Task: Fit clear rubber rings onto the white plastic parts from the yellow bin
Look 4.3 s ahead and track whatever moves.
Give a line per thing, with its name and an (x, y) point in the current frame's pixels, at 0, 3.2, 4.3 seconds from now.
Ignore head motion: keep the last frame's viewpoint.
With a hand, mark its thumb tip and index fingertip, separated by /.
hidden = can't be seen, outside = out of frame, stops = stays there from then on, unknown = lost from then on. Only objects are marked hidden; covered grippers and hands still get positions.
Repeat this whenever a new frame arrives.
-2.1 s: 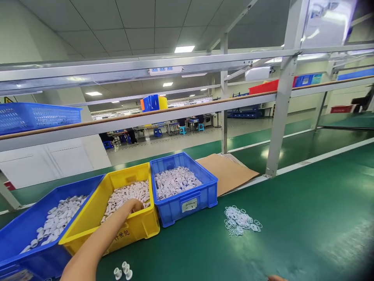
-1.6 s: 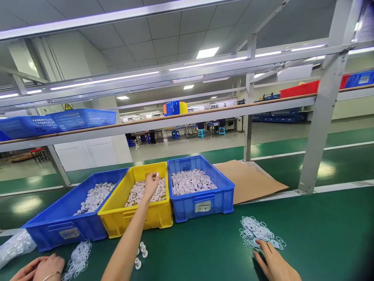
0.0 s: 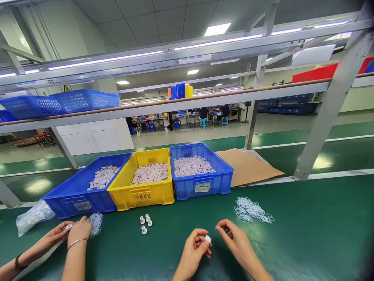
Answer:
white plastic part: (208, 240) hidden (142, 250)
left hand: (209, 241)/(208, 234) (167, 173)/(165, 177) (231, 251)/(225, 239)
right hand: (218, 227)/(218, 232) (250, 212)/(251, 218) (230, 238)/(232, 245)

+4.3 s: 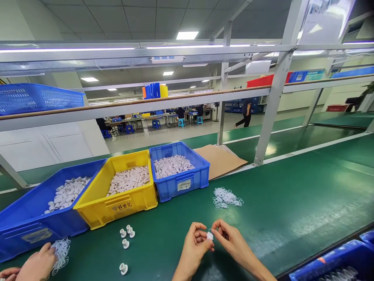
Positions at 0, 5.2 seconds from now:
left hand: (212, 241)/(207, 230) (147, 181)/(144, 183)
right hand: (212, 229)/(213, 234) (234, 202)/(235, 204)

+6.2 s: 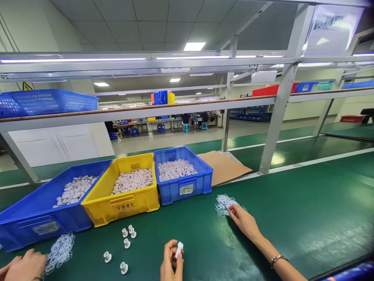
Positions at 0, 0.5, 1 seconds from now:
right hand: (230, 211)/(230, 212) (222, 211)/(221, 211) (219, 207)/(220, 211)

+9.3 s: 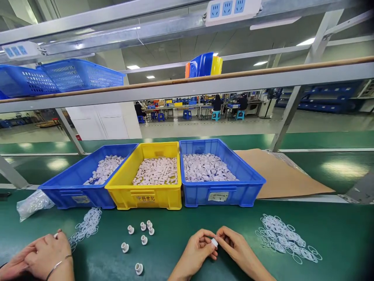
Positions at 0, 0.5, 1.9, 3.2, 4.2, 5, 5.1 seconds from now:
white plastic part: (214, 244) (212, 242) (215, 240) (214, 236) (213, 235) (163, 279) outside
left hand: (216, 244)/(216, 239) (216, 242)/(214, 240) (214, 241)/(214, 241) (211, 235)/(210, 234) (156, 209)/(150, 215) outside outside
right hand: (216, 236)/(218, 243) (214, 239)/(217, 247) (219, 234)/(217, 237) (220, 236)/(216, 235) (219, 237)/(216, 236) (217, 237)/(213, 233) (217, 238)/(212, 233)

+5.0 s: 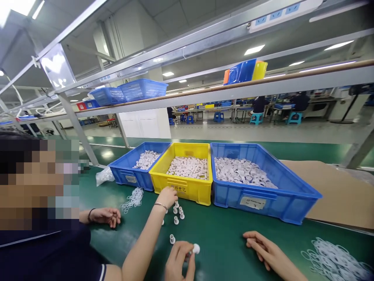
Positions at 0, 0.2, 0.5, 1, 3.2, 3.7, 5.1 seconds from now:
white plastic part: (195, 249) (177, 257) (157, 239) (165, 232) stops
white plastic part: hidden hidden hidden hidden hidden (223, 189) (246, 240)
clear rubber ring: hidden hidden hidden hidden hidden (277, 236) (251, 242)
left hand: (190, 254)/(196, 251) (169, 257)/(174, 249) (158, 238)/(160, 233) (166, 228)/(158, 213) (207, 180)/(203, 180) (225, 189)/(224, 189) (250, 241)/(246, 239)
right hand: (249, 238)/(244, 236) (249, 239)/(243, 235) (250, 240)/(245, 239) (275, 236)/(269, 235) (318, 250)/(318, 257) (278, 236)/(281, 243) (254, 241)/(254, 251)

